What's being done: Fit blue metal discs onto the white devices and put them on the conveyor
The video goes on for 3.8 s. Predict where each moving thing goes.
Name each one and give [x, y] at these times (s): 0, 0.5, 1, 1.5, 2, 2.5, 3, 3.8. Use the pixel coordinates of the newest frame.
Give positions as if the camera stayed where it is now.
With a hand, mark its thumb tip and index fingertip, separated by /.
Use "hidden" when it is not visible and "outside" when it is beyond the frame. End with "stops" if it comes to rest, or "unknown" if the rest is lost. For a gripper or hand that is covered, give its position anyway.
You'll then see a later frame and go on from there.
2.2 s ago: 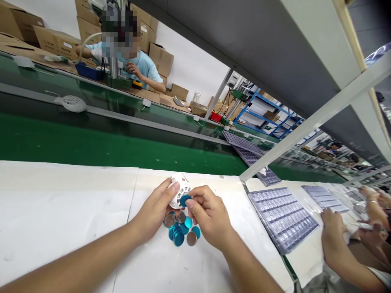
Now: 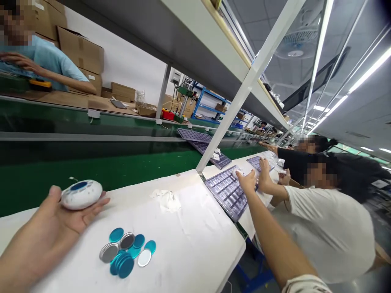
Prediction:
white round device: [82, 195] [38, 161] stops
white round device: [238, 173] [212, 175] [62, 212] [75, 218] [99, 225] [104, 222] [108, 229] hidden
blue metal disc: [116, 235] [116, 235] [113, 244] [127, 223] [122, 222] [120, 222] [121, 236] hidden
left hand: [70, 187]/[86, 188] [107, 206]/[115, 207] [57, 196]/[89, 196] [83, 200]/[91, 211] [110, 210]/[117, 213] [116, 221]/[119, 213] [122, 234]/[127, 214] unknown
right hand: [239, 169]/[245, 167] [206, 176]/[220, 163] [118, 236]/[108, 235] [124, 226]/[131, 225] [124, 220]/[121, 217] [119, 221]/[131, 200] [120, 227]/[112, 212] [154, 187]/[155, 175]

